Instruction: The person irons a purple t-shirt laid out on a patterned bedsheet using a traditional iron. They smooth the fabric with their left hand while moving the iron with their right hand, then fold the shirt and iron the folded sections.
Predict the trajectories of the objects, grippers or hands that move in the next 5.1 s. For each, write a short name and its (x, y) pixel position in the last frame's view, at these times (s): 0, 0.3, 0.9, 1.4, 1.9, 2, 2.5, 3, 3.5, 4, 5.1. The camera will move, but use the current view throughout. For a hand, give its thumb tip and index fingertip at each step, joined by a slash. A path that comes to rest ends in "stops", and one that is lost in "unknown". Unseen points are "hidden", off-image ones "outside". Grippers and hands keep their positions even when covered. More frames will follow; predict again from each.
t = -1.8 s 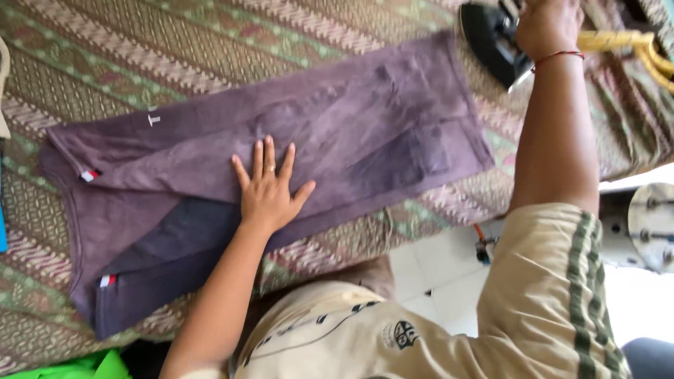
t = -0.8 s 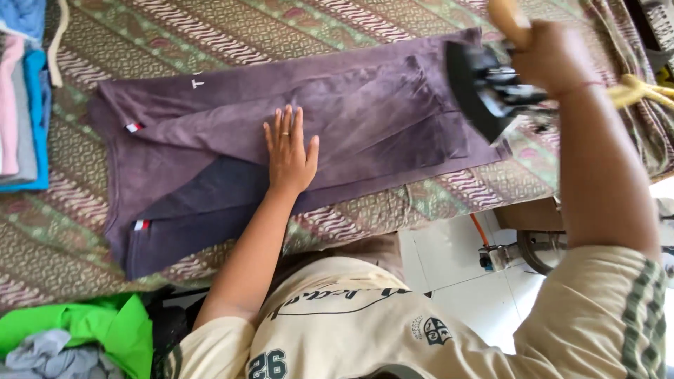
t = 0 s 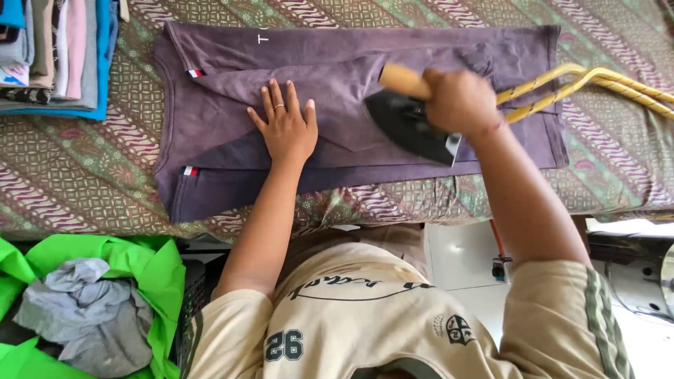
black steam iron with wooden handle: (421, 118) (411, 79) (413, 121) (481, 74) (481, 77) (475, 94) (399, 104) (380, 124) (363, 133) (328, 109) (269, 95)
left hand: (311, 105)/(288, 84) (312, 106)/(286, 85) (308, 107)/(284, 83) (316, 105)/(290, 83) (358, 116)/(338, 81) (358, 116)/(337, 81) (346, 109)/(318, 78) (272, 95)/(248, 71) (236, 84)/(225, 88) (208, 62)/(208, 78) (195, 92)/(166, 76)
right hand: (437, 94)/(434, 85) (429, 48)/(431, 39) (434, 93)/(434, 86) (504, 43)/(513, 39) (503, 57)/(510, 46) (496, 68)/(500, 57) (416, 72)/(416, 64) (397, 90)/(398, 83) (388, 109)/(386, 97) (345, 80)/(345, 72) (266, 59)/(265, 54)

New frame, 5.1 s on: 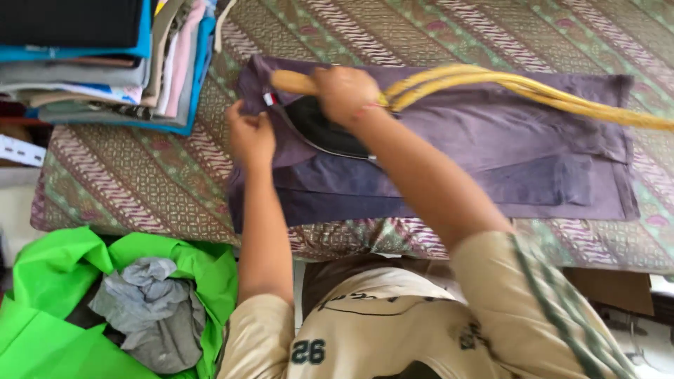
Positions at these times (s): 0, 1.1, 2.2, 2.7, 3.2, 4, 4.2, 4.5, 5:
black steam iron with wooden handle: (329, 122) (568, 123) (468, 136) (423, 96) (332, 68) (380, 62) (364, 80) (316, 77) (300, 77)
left hand: (263, 117)/(241, 103) (409, 140)/(385, 105) (287, 73)/(257, 69) (258, 85)/(240, 74) (250, 80)/(236, 67) (264, 89)/(237, 66) (263, 99)/(233, 78) (264, 101)/(225, 81) (253, 98)/(219, 84)
right hand: (329, 91)/(328, 87) (602, 97)/(600, 86) (487, 112)/(486, 102) (437, 67)/(432, 59) (331, 38)/(324, 32) (390, 31)/(388, 22) (369, 50)/(367, 41) (314, 45)/(313, 40) (298, 46)/(293, 42)

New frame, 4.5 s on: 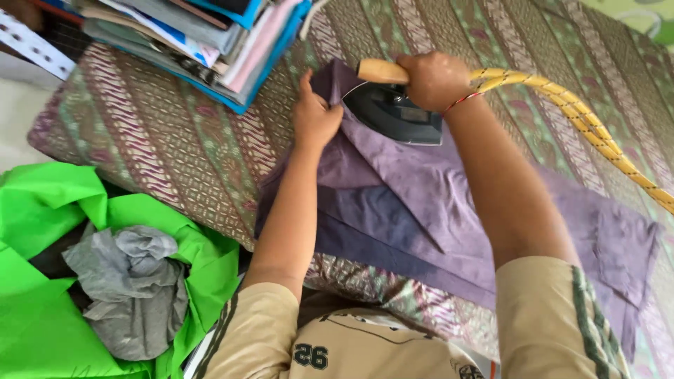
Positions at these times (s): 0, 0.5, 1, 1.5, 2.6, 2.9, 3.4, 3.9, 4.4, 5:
black steam iron with wooden handle: (396, 108) (381, 101) (373, 79) (357, 66) (608, 180) (654, 208) outside outside outside outside
left hand: (333, 107)/(305, 72) (321, 98)/(296, 71) (312, 68)/(302, 72) (306, 68)/(300, 71) (439, 143)/(418, 112) (510, 209)/(510, 162) (503, 223)/(507, 181) (500, 222)/(505, 180) (499, 221)/(506, 183) (594, 222)/(599, 196)
right hand: (411, 79)/(411, 73) (395, 73)/(391, 66) (396, 51)/(392, 42) (376, 25)/(374, 18) (635, 169)/(634, 163) outside outside outside outside outside

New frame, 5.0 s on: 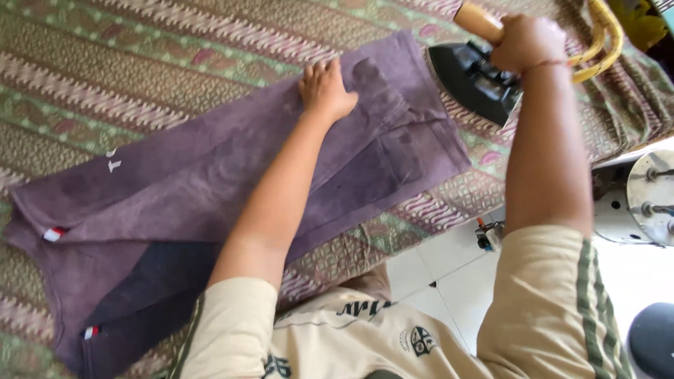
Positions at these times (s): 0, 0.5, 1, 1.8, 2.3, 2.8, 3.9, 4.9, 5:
black steam iron with wooden handle: (480, 76) (444, 61) (329, 113) (390, 101) (366, 123) (390, 98) hidden (465, 57) (468, 56)
purple long-sleeved t-shirt: (240, 200) (245, 205) (240, 208) (235, 208) (234, 213) (244, 206) (222, 203) stops
left hand: (348, 95)/(333, 69) (328, 202)/(342, 192) (300, 215)/(304, 199) (305, 208)/(302, 194) (300, 211)/(299, 195) (322, 147)/(323, 136) (358, 143)/(346, 119) (353, 145)/(351, 114) (353, 146)/(350, 116)
right hand: (501, 55)/(505, 41) (470, 36)/(465, 22) (329, 81)/(320, 77) (409, 74)/(400, 64) (373, 100)/(363, 87) (404, 73)/(396, 61) unknown

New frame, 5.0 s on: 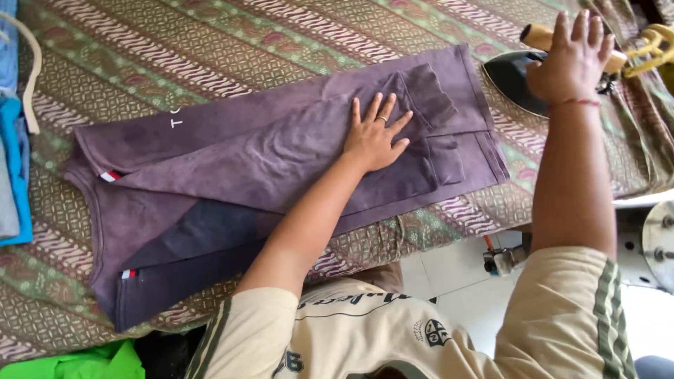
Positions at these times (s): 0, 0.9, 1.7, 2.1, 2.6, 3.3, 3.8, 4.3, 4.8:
black steam iron with wooden handle: (535, 78) (491, 93) (307, 156) (237, 183) (213, 215) (170, 247) (182, 258) (168, 277) (156, 319)
left hand: (405, 142)/(407, 113) (278, 177)/(251, 139) (190, 194)/(168, 174) (150, 201)/(142, 187) (100, 244)/(96, 243) (124, 266)/(102, 251) (114, 279)/(89, 279) (126, 308)/(92, 316) (36, 310)/(40, 302)
right hand: (537, 65)/(561, 25) (517, 56)/(525, 40) (303, 137)/(310, 116) (233, 163)/(232, 142) (202, 195)/(196, 180) (152, 222)/(144, 212) (166, 233)/(154, 223) (139, 251)/(138, 244) (125, 306)/(127, 301)

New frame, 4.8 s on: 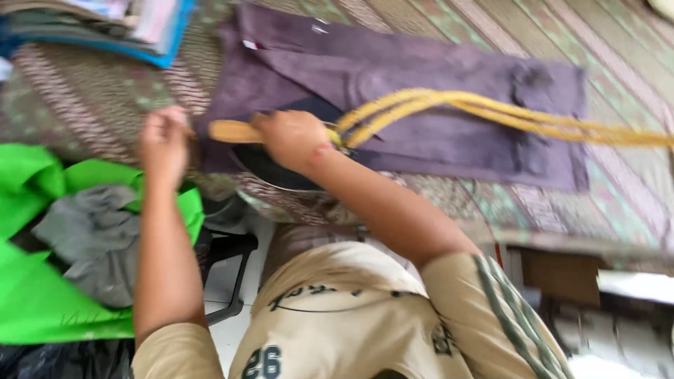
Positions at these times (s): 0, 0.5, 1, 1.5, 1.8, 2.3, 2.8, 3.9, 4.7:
black steam iron with wooden handle: (282, 160) (332, 181) (497, 161) (474, 160) (475, 181) (543, 130) (542, 98) (490, 92) (504, 112)
left hand: (179, 118)/(181, 114) (210, 83)/(219, 80) (416, 124)/(401, 89) (403, 127)/(397, 99) (402, 126)/(395, 100) (401, 129)/(393, 101) (402, 134)/(395, 105) stops
right hand: (270, 135)/(268, 134) (334, 158)/(325, 145) (531, 152)/(530, 142) (500, 146)/(500, 134) (500, 173)/(501, 160) (582, 106)/(583, 96) (574, 53)/(587, 60) (515, 77)/(513, 44) (532, 85)/(540, 67)

